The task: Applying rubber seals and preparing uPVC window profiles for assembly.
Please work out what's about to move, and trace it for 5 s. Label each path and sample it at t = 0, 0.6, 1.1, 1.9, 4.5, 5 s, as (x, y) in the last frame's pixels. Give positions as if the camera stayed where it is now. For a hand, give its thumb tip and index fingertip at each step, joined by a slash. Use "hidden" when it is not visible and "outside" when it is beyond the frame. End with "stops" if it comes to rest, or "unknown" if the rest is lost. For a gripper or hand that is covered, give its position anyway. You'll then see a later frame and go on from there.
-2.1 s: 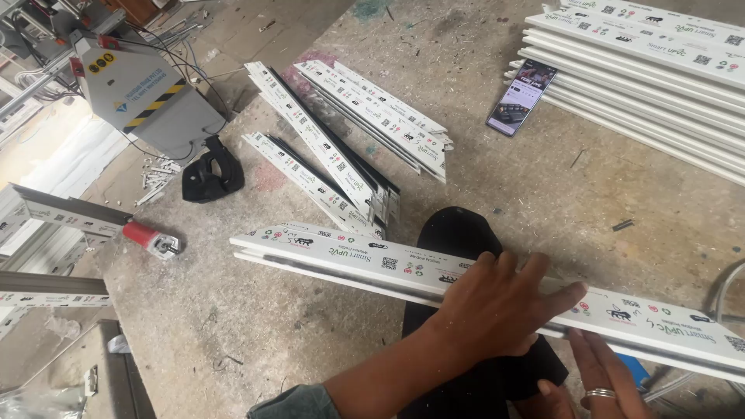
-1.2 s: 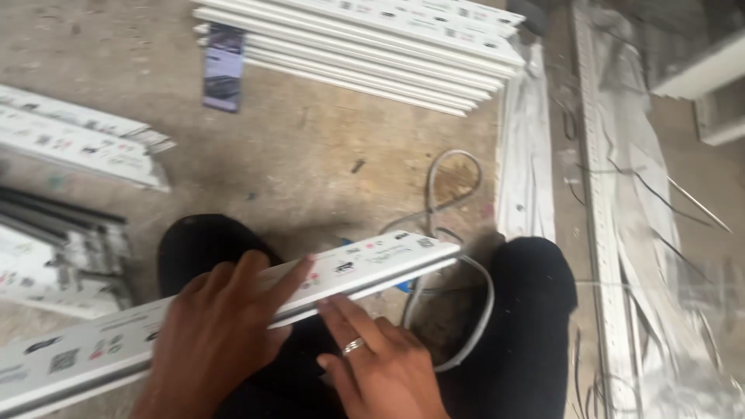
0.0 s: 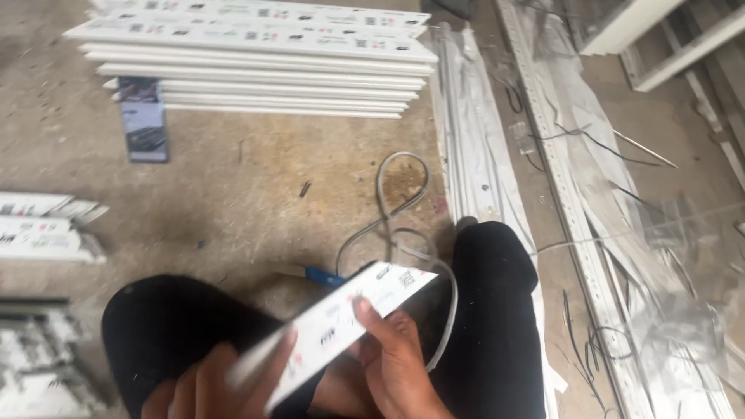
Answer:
white uPVC profile: (274, 370) (333, 378) (324, 380) (328, 385) (288, 266) (288, 265)
blue-handled knife: (320, 276) (320, 276) (320, 276) (382, 296) (346, 307) (347, 303)
left hand: (270, 384)/(281, 350) (337, 308)/(352, 315) (326, 301)/(355, 308) (313, 293)/(349, 310) unknown
right hand: (364, 307)/(352, 298) (366, 359)/(330, 339) (372, 300)/(385, 298) (415, 304)/(409, 314) (351, 344)/(338, 309) (351, 341)/(337, 309)

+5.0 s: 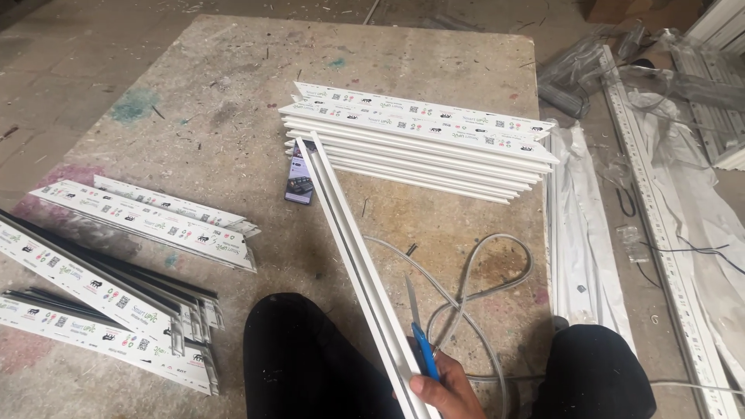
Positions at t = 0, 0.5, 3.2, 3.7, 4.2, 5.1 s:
white uPVC profile: (372, 297) (381, 257) hidden (362, 394) (289, 391) (288, 397)
blue-handled knife: (421, 338) (421, 339) (404, 314) stops
grey seal strip: (461, 303) (461, 303) (461, 303) (461, 303) (473, 309) (551, 306)
right hand: (416, 378)/(404, 349) (418, 363)/(415, 318) unknown

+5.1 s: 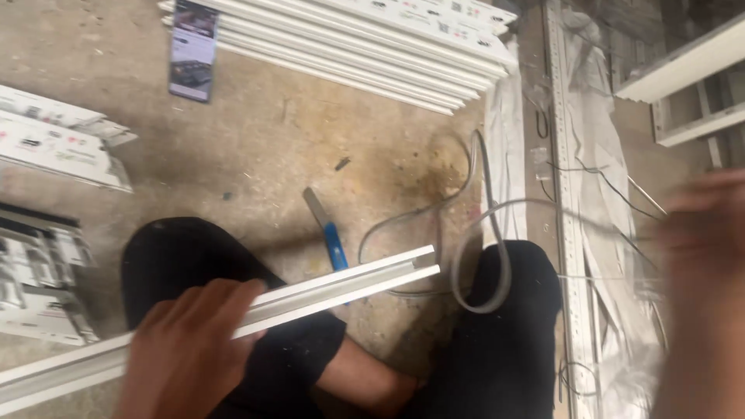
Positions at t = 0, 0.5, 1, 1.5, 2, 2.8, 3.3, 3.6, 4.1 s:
white uPVC profile: (192, 332) (166, 347) (208, 335) (211, 328) (213, 327) (191, 336) (195, 340) (187, 346) (167, 347)
grey seal strip: (483, 215) (401, 210) (405, 205) (400, 203) (402, 198) (385, 207) (386, 207) (386, 209) (392, 209)
left hand: (255, 332)/(254, 285) (340, 329)/(411, 300) (387, 367)/(408, 349) (380, 364)/(405, 344) (403, 371)/(414, 346) (364, 322)/(357, 292) (359, 300)/(364, 268) (370, 303)/(371, 279) (331, 331)/(319, 280)
right hand: (694, 210)/(679, 216) (504, 269)/(492, 266) (535, 345)/(537, 328) (514, 341)/(520, 338) (537, 365)/(530, 340) (473, 340)/(485, 307) (427, 345)/(434, 341) (427, 341)/(436, 334) (377, 359)/(387, 344)

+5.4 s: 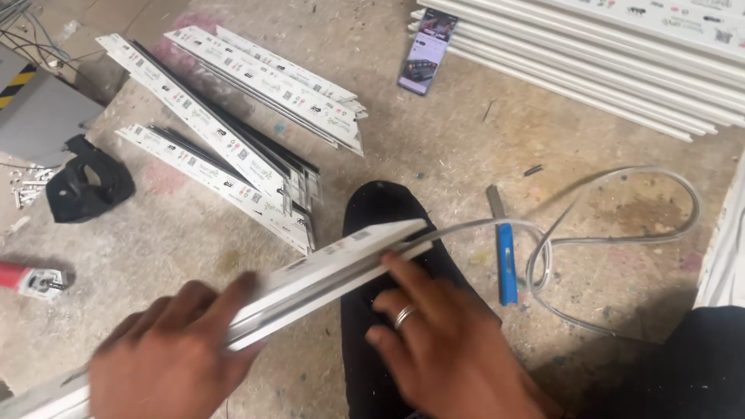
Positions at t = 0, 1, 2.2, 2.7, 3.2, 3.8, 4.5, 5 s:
white uPVC profile: (186, 343) (200, 330) (299, 293) (278, 299) (338, 305) (449, 340) (458, 344) (478, 354)
blue-handled knife: (504, 244) (504, 244) (504, 244) (504, 244) (504, 244) (504, 244) (515, 248) (670, 319)
grey seal strip: (553, 239) (577, 239) (680, 246) stops
left hand: (253, 342)/(243, 284) (324, 318)/(322, 255) (343, 304)/(332, 267) (345, 300)/(335, 260) (380, 312)/(412, 268) (495, 233)/(495, 231) (508, 258)/(522, 292) (530, 268)/(540, 312)
right hand: (371, 340)/(383, 313) (373, 354)/(389, 328) (348, 355)/(362, 322) (354, 347)/(363, 325) (497, 289)/(516, 291) (531, 300)/(525, 280) (511, 286)/(525, 277) (698, 352)/(705, 309)

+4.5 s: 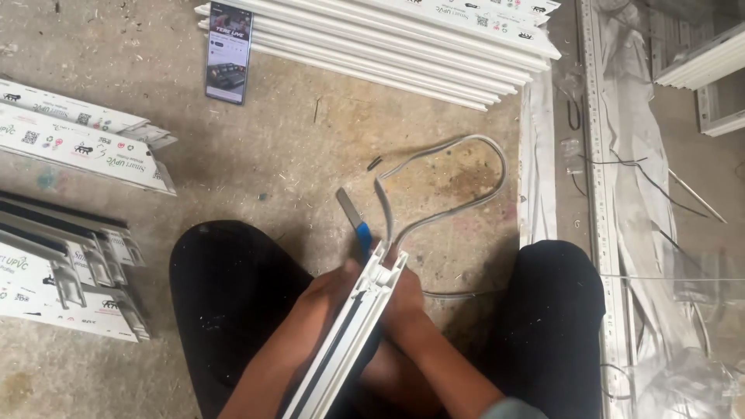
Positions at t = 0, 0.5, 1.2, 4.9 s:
white uPVC profile: (326, 372) (344, 374) (342, 382) (173, 60)
blue-handled knife: (362, 236) (495, 283) (436, 273) hidden
left hand: (352, 261)/(374, 287) (374, 267)/(395, 301) (375, 266)/(398, 298) (146, 311)/(105, 299)
right hand: (368, 274)/(379, 260) (512, 299)/(509, 258) (467, 304)/(451, 267) (288, 177)/(306, 124)

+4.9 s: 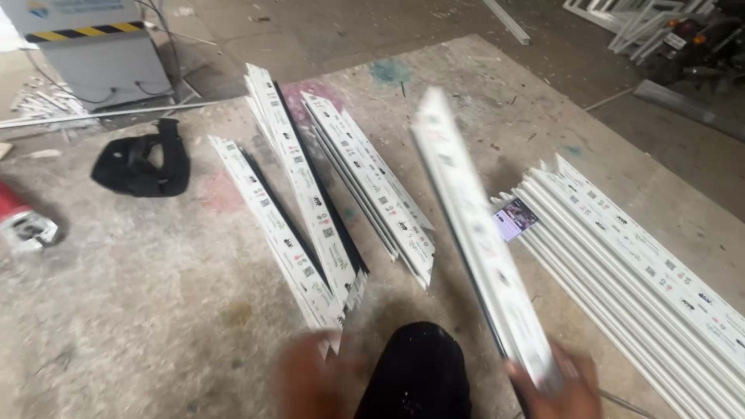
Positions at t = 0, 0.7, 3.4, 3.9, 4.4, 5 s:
white uPVC profile: (483, 239) (391, 156) (376, 168) stops
white uPVC profile: (663, 268) (663, 268) (635, 263) (635, 337) outside outside
left hand: (371, 373)/(355, 343) (229, 361)/(198, 355) unknown
right hand: (497, 349)/(528, 322) (407, 192)/(429, 186) outside outside outside outside

